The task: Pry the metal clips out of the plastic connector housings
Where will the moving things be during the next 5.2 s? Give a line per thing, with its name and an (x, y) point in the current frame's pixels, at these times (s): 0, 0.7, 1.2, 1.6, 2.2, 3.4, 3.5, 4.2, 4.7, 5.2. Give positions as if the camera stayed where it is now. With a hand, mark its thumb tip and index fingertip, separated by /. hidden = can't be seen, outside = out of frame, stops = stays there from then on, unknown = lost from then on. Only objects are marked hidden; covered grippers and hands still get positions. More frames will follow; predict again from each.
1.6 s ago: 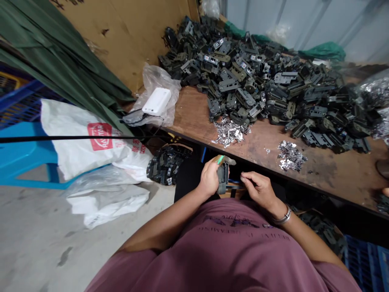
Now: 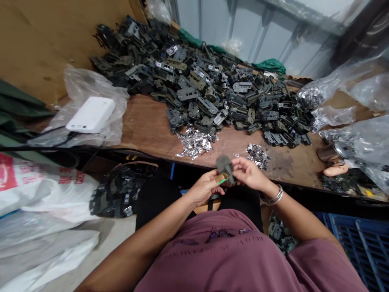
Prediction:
dark plastic connector housing: (225, 170) (214, 176) (210, 185) (209, 184) (196, 186) (209, 185) (210, 185) stops
left hand: (226, 177)/(227, 176) (225, 183)/(215, 175) (221, 194)/(214, 183) (220, 192)/(211, 182) (202, 179)/(204, 173) (217, 178)/(215, 174) (217, 179)/(217, 173) (218, 185)/(215, 177) (217, 185)/(214, 178) (220, 191)/(212, 182)
right hand: (234, 169)/(232, 165) (230, 171)/(229, 174) (226, 185)/(221, 186) (220, 179)/(217, 179) (211, 151)/(210, 150) (230, 161)/(227, 159) (231, 161)/(229, 159) (218, 177)/(215, 178) (218, 178)/(215, 180) (218, 184)/(213, 183)

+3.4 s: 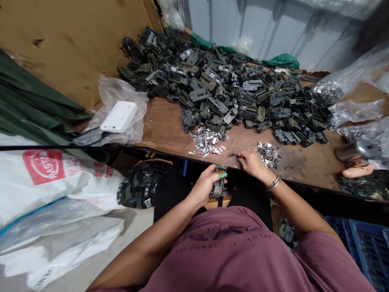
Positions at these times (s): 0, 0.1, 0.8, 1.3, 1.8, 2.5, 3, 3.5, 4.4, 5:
dark plastic connector housing: (219, 181) (220, 181) (222, 179) (221, 177) (221, 178) (203, 184) hidden hidden hidden hidden
dark plastic connector housing: hidden hidden hidden hidden hidden hidden (264, 128) (246, 145) (222, 167) (228, 169)
left hand: (226, 174)/(225, 170) (227, 175)/(226, 169) (227, 181)/(224, 173) (226, 181)/(224, 174) (230, 187)/(222, 178) (198, 166)/(207, 172) (214, 176)/(209, 184) (224, 170)/(227, 178) (235, 173)/(228, 172) (236, 175)/(230, 167)
right hand: (239, 158)/(236, 157) (240, 158)/(238, 157) (228, 173)/(225, 174) (227, 174)/(224, 176) (227, 180)/(223, 178) (238, 176)/(234, 175) (266, 135)/(266, 127) (252, 151)/(244, 150) (252, 156)/(253, 158) (241, 166)/(240, 168)

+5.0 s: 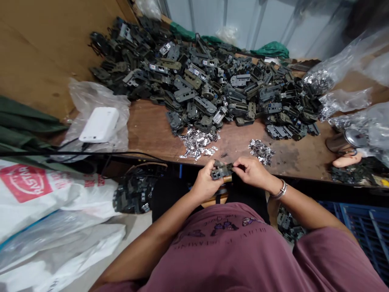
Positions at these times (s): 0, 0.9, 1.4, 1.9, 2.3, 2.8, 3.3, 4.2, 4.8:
dark plastic connector housing: (221, 171) (218, 182) (214, 179) (204, 185) (200, 183) (207, 180) (211, 178) (191, 188) hidden
left hand: (229, 177)/(222, 170) (227, 191)/(223, 180) (223, 186)/(216, 175) (211, 179)/(212, 168) (205, 171)/(204, 170) (213, 179)/(214, 167) (215, 184)/(211, 178) (185, 170)/(197, 178) (209, 176)/(208, 183)
right hand: (234, 168)/(233, 169) (232, 184)/(228, 187) (225, 174)/(223, 171) (220, 161)/(218, 160) (229, 161)/(227, 160) (220, 167)/(223, 166) (216, 177)/(212, 176) (220, 184)/(215, 183) (223, 135)/(222, 125)

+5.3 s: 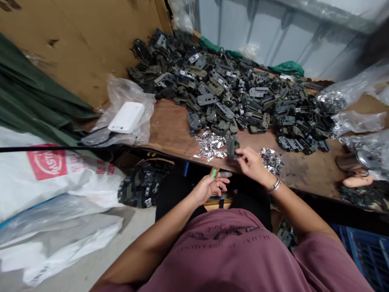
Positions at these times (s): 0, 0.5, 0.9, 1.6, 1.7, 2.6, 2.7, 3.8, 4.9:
dark plastic connector housing: (232, 148) (226, 179) (228, 177) (226, 187) (225, 186) (223, 188) (223, 188) (219, 184) hidden
left hand: (219, 174)/(225, 180) (234, 184)/(230, 182) (238, 185)/(228, 179) (234, 196)/(227, 188) (233, 197)/(226, 188) (228, 202)/(225, 182) (223, 200)/(225, 183) (226, 184)/(224, 174) unknown
right hand: (240, 158)/(233, 154) (263, 161)/(264, 161) (247, 173)/(245, 174) (242, 192)/(234, 192) (241, 192)/(234, 192) (236, 183)/(231, 176) (234, 185)/(230, 175) (224, 177)/(223, 177) (237, 174)/(234, 173)

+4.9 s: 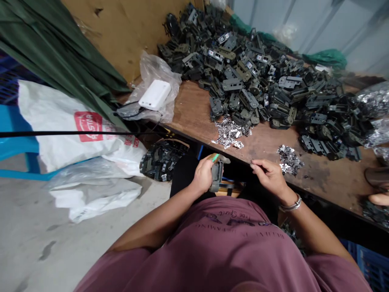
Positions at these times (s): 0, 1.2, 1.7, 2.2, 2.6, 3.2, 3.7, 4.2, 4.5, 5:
dark plastic connector housing: hidden (239, 167) (240, 168) (238, 166) (242, 166) (244, 169) (241, 172) (241, 172) (241, 175) (240, 177)
right hand: (253, 166)/(250, 164) (250, 171)/(245, 168) (281, 149)/(281, 151) (273, 157)/(269, 154) (266, 158)/(262, 159) (257, 171)/(256, 173) (255, 181)/(248, 179) (257, 176)/(253, 175) (255, 182)/(249, 179) (256, 179)/(253, 179)

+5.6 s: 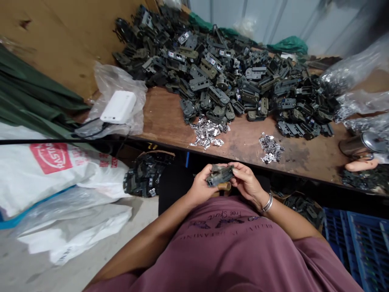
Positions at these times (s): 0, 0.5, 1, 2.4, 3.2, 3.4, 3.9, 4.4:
dark plastic connector housing: (220, 175) (210, 170) (214, 168) (199, 174) hidden hidden hidden hidden
dark plastic connector housing: (264, 106) (264, 106) (264, 106) (264, 106) (263, 109) (260, 121) (229, 157) (223, 159)
left hand: (227, 185)/(222, 170) (213, 166)/(215, 159) (219, 165)/(219, 156) (195, 155)/(206, 162) (221, 165)/(218, 160) (228, 167)/(226, 170) (238, 168)/(232, 160) (234, 166)/(225, 163)
right hand: (232, 170)/(229, 166) (223, 143)/(217, 141) (225, 157)/(227, 159) (246, 151)/(244, 149) (261, 113)/(266, 106) (260, 128)/(260, 119) (261, 139)/(260, 140) (245, 150)/(243, 150)

